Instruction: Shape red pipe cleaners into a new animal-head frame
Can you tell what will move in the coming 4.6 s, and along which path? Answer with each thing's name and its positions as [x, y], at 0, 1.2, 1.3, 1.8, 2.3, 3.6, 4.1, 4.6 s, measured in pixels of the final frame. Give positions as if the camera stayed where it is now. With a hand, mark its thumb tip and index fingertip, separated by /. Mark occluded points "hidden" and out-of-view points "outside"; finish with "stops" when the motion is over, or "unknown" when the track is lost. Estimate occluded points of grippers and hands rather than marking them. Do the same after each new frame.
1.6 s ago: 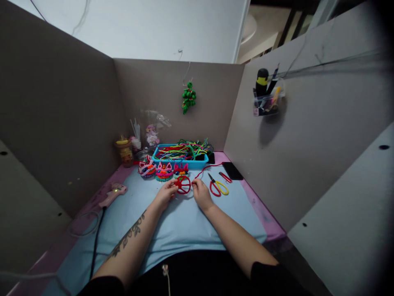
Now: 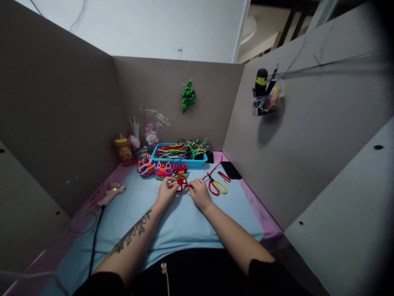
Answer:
left hand: [179, 185]/[174, 181] [184, 190]/[177, 183] [184, 190]/[177, 183] [184, 189]/[180, 181] [181, 187]/[181, 180] [180, 189]/[183, 186] stops

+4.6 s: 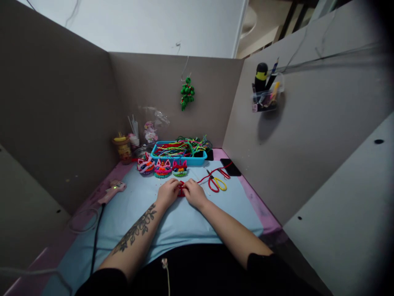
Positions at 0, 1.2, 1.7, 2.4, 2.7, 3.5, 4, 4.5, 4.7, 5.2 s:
red pipe-cleaner frame with long tail: [182, 188] [180, 188] [180, 188] [180, 187] [180, 187] [179, 182] [180, 182] [180, 182] [180, 179] [180, 176]
left hand: [178, 187]/[183, 185] [178, 187]/[182, 184] [178, 185]/[182, 184] [177, 181]/[175, 177] [179, 181]/[176, 175] [181, 182]/[176, 176] [182, 183]/[177, 175] [180, 180]/[178, 176] [179, 180]/[177, 175] [179, 180]/[175, 175]

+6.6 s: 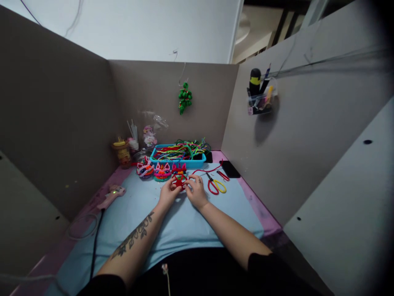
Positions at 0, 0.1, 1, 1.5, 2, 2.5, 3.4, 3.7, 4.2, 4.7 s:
left hand: [182, 186]/[177, 179] [182, 186]/[176, 178] [182, 185]/[178, 181] [181, 188]/[179, 182] [181, 188]/[180, 181] [181, 187]/[179, 183] [179, 184]/[172, 181] [179, 184]/[171, 181] [183, 186]/[184, 188] [183, 186]/[184, 188]

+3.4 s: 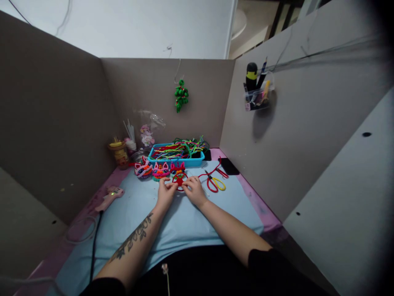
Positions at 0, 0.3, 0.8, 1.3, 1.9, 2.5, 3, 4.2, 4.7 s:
red pipe-cleaner frame with long tail: [180, 182] [179, 181] [180, 181] [180, 181] [180, 180] [179, 180] [174, 177] [172, 179] [176, 180]
left hand: [178, 184]/[170, 180] [178, 183]/[169, 180] [182, 185]/[183, 187] [182, 185]/[183, 187] [181, 185]/[182, 187] [180, 183]/[180, 186] [170, 179]/[171, 183] [170, 180]/[170, 182] [173, 182]/[174, 183]
right hand: [183, 185]/[181, 186] [183, 185]/[181, 185] [185, 183]/[183, 184] [185, 183]/[183, 183] [185, 183]/[183, 183] [183, 185]/[181, 184] [202, 178]/[199, 174] [196, 175]/[194, 172] [188, 179]/[185, 179]

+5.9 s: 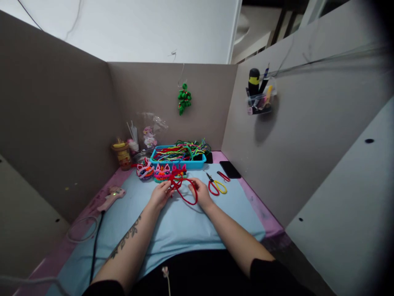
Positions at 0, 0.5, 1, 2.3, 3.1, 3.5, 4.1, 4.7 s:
right hand: [190, 184]/[189, 180] [185, 191]/[181, 192] [179, 195]/[177, 198] [185, 190]/[181, 185] [185, 192]/[182, 186] [183, 192]/[180, 188] [186, 189]/[183, 188] [178, 202]/[179, 195]

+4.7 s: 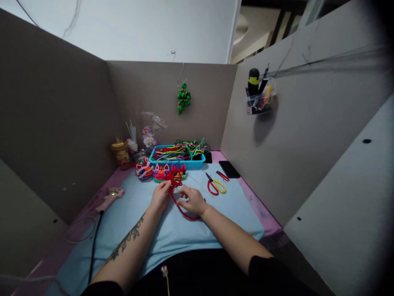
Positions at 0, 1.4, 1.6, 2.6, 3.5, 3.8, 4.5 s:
red pipe-cleaner frame with long tail: [174, 179] [179, 185] [180, 185] [180, 187] [179, 186] [174, 185] [170, 180]
left hand: [173, 181]/[172, 183] [180, 186]/[180, 190] [180, 187]/[179, 191] [181, 190]/[179, 184] [179, 188]/[177, 185] [174, 184]/[171, 181] [170, 181]/[166, 178]
right hand: [177, 202]/[179, 195] [187, 186]/[183, 185] [185, 187]/[183, 186] [185, 190]/[182, 190] [185, 188]/[186, 184] [178, 202]/[177, 195] [175, 212]/[171, 212]

